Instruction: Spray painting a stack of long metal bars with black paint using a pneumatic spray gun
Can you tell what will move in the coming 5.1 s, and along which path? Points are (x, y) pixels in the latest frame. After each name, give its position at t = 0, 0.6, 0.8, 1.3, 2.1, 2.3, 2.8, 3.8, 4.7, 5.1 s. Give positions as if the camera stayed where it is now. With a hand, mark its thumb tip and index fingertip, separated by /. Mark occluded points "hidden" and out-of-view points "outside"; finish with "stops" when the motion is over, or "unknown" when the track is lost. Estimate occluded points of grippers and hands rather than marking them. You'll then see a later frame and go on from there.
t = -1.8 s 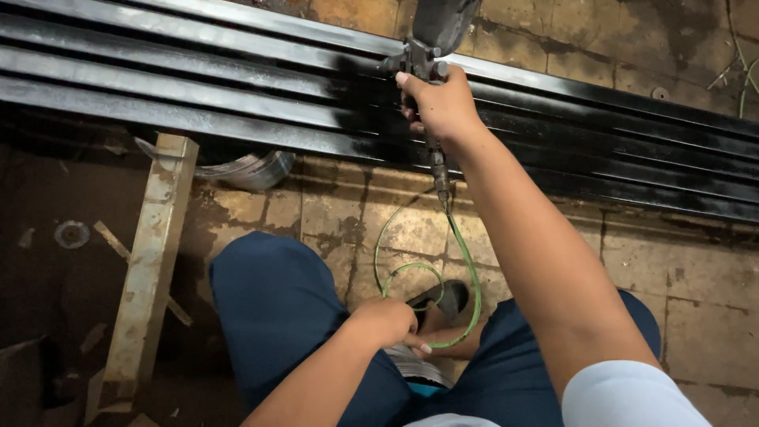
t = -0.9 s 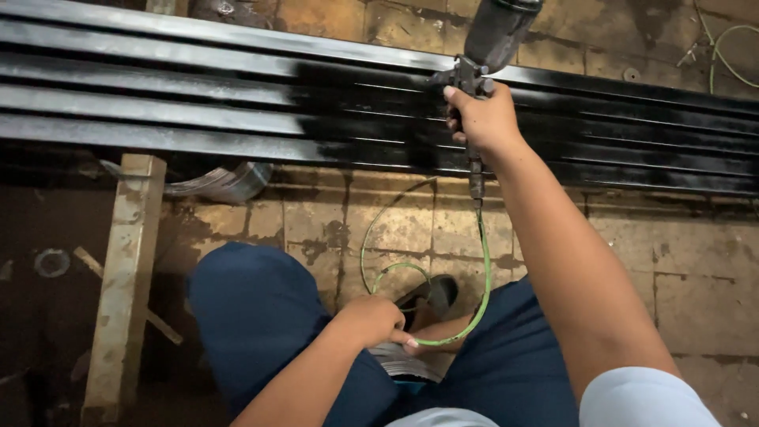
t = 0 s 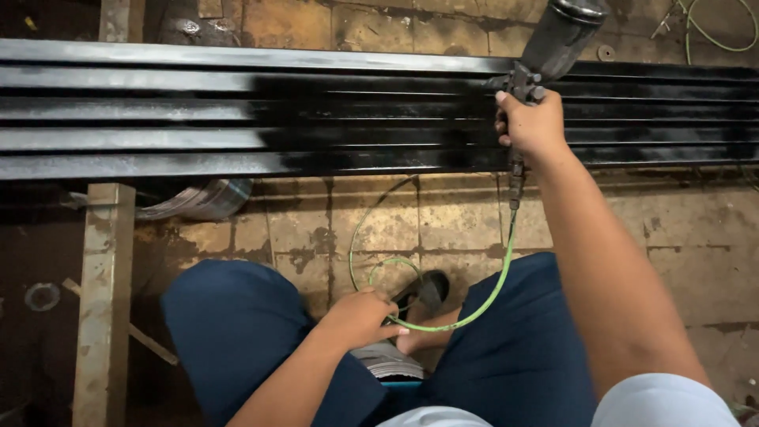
pneumatic spray gun with metal cup: (522, 81) (586, 88) (606, 88) (574, 86) (502, 81) (479, 76) (417, 71) (326, 54) (423, 79) (510, 92)
green air hose: (489, 302) (516, 301) (518, 297) (513, 307) (486, 309) (479, 307) (460, 307) (430, 301) (459, 310) (494, 312)
left hand: (404, 330)/(395, 316) (403, 322)/(415, 303) (404, 322)/(417, 304) (403, 324)/(412, 310) (392, 327)/(393, 319) (389, 332)/(385, 324) (385, 342)/(380, 333) (380, 343)/(374, 332) (382, 346)/(376, 333) (392, 333)/(391, 322)
right hand: (500, 94)/(502, 104) (563, 95)/(573, 102) (581, 93)/(582, 106) (549, 94)/(553, 111) (480, 92)/(486, 103) (459, 89)/(466, 99) (397, 84)/(410, 102) (306, 73)/(326, 81) (401, 93)/(413, 98) (488, 103)/(496, 113)

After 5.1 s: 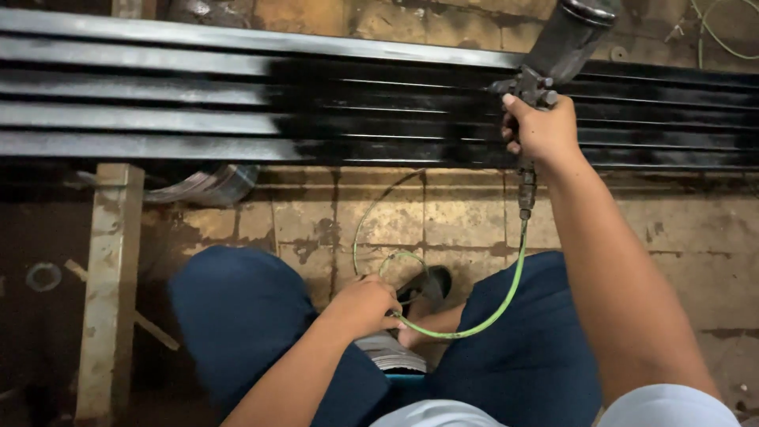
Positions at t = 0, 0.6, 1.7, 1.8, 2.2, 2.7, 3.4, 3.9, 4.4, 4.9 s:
pneumatic spray gun with metal cup: (531, 87) (647, 84) (578, 69) (566, 67) (513, 55) (432, 43) (357, 26) (355, 31) (390, 36) (439, 46)
green air hose: (503, 307) (534, 280) (513, 286) (510, 288) (492, 290) (464, 289) (433, 288) (429, 290) (441, 286) (458, 287)
left hand: (399, 325)/(397, 314) (408, 300)/(402, 283) (400, 304)/(401, 290) (398, 305)/(396, 292) (389, 311)/(388, 306) (379, 322)/(380, 311) (368, 327)/(357, 328) (366, 329)/(359, 325) (368, 328)/(359, 324) (369, 323)/(372, 318)
right hand: (507, 97)/(514, 107) (619, 90)/(622, 100) (552, 74)/(558, 92) (540, 72)/(545, 91) (488, 63)/(496, 76) (410, 55)/(420, 69) (334, 43)/(352, 50) (332, 47)/(351, 51) (369, 49)/(382, 60) (417, 57)/(425, 71)

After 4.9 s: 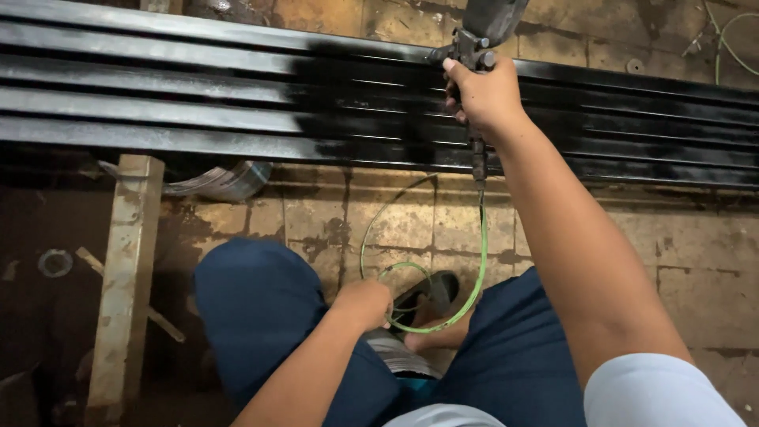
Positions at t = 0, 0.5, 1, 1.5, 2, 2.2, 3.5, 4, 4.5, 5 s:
pneumatic spray gun with metal cup: (471, 51) (515, 61) (563, 69) (607, 78) (660, 85) (675, 79) (591, 61) (540, 53) (494, 43) (452, 36)
green air hose: (476, 292) (491, 296) (510, 292) (527, 290) (539, 285) (545, 282) (524, 291) (503, 291) (489, 286) (477, 286)
left hand: (381, 324)/(385, 318) (395, 322)/(393, 313) (411, 317)/(403, 307) (417, 313)/(417, 293) (423, 313)/(429, 286) (425, 313)/(436, 283) (416, 311)/(415, 293) (411, 315)/(410, 305) (404, 321)/(400, 312) (404, 327)/(396, 315)
right hand: (448, 61)/(455, 75) (491, 69)/(493, 81) (536, 76)/(544, 88) (578, 83)/(579, 97) (635, 87)/(645, 93) (650, 80)/(669, 89) (563, 66)/(576, 80) (516, 60)/(531, 70) (469, 54)/(485, 61) (429, 51)/(447, 55)

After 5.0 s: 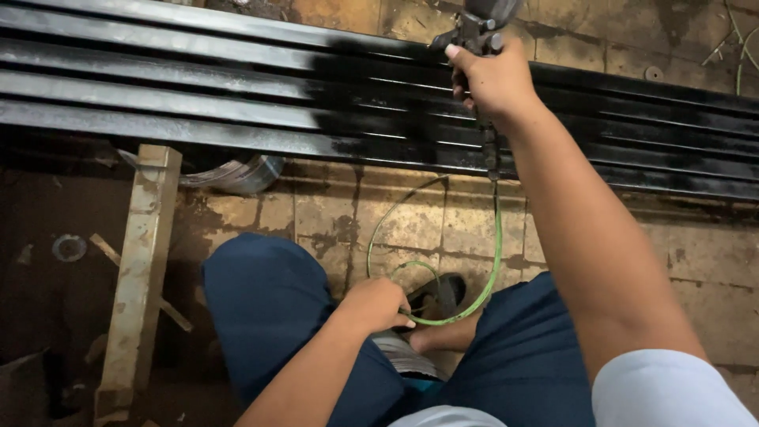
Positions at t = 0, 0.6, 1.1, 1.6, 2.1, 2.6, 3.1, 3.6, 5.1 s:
pneumatic spray gun with metal cup: (476, 34) (429, 23) (419, 16) (445, 23) (495, 38) (534, 45) (581, 52) (620, 64) (656, 88)
green air hose: (489, 287) (470, 286) (460, 286) (468, 287) (483, 293) (500, 290) (517, 287) (532, 283) (556, 297)
left hand: (412, 325)/(404, 313) (410, 329)/(401, 317) (408, 330)/(399, 316) (408, 329)/(399, 318) (413, 326)/(401, 314) (420, 321)/(406, 311) (424, 312)/(422, 292) (426, 310)/(430, 281) (427, 312)/(427, 288)
right hand: (451, 49)/(469, 53) (405, 39)/(417, 51) (394, 32)/(412, 37) (422, 38)/(438, 43) (472, 50)/(488, 56) (508, 57)/(528, 61) (554, 60)/(564, 68) (593, 70)/(598, 77) (623, 90)/(630, 109)

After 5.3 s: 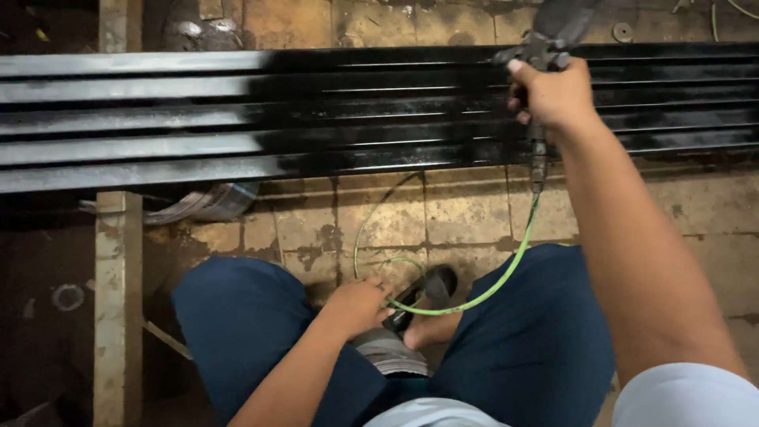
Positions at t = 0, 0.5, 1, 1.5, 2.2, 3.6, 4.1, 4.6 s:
pneumatic spray gun with metal cup: (542, 53) (422, 52) (338, 38) (340, 26) (499, 34) (580, 203) (529, 206) (361, 230)
green air hose: (499, 283) (453, 282) (410, 277) (402, 272) (453, 266) (472, 400) outside (434, 401)
left hand: (391, 313)/(391, 288) (384, 318)/(376, 309) (353, 314)/(355, 326) (364, 313)/(356, 325) (383, 303)/(388, 292) (383, 345)/(356, 336) (358, 356)/(338, 357) (319, 381)/(314, 390)
right hand: (511, 63)/(522, 72) (399, 67)/(408, 75) (318, 59)/(323, 60) (320, 43)/(339, 48) (473, 44)/(483, 49) (547, 206)/(538, 208) (501, 220)/(487, 221) (341, 246)/(355, 260)

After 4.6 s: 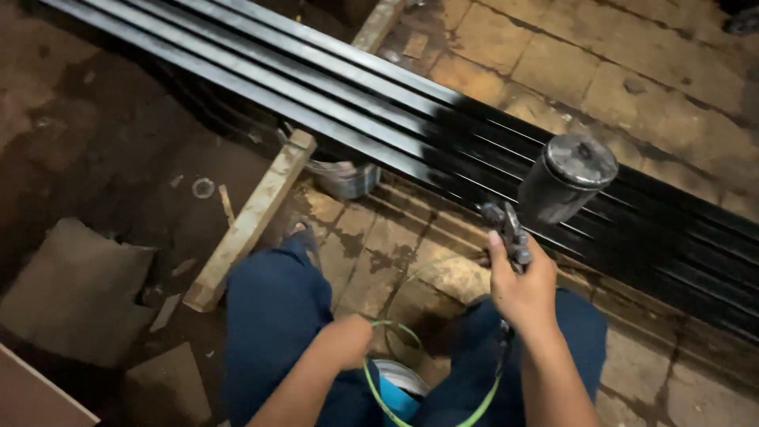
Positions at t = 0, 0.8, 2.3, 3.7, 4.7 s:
pneumatic spray gun with metal cup: (515, 235) (360, 140) (367, 140) (425, 184) (345, 129)
green air hose: (474, 418) (402, 368) (404, 362) (414, 398) (405, 359)
left hand: (363, 352)/(356, 355) (358, 357)/(360, 361) (363, 370)/(370, 351) (356, 364)/(362, 362) (378, 349)/(379, 350)
right hand: (494, 237)/(492, 255) (343, 146)/(356, 162) (351, 146)/(361, 155) (412, 188)/(419, 207) (332, 137)/(343, 150)

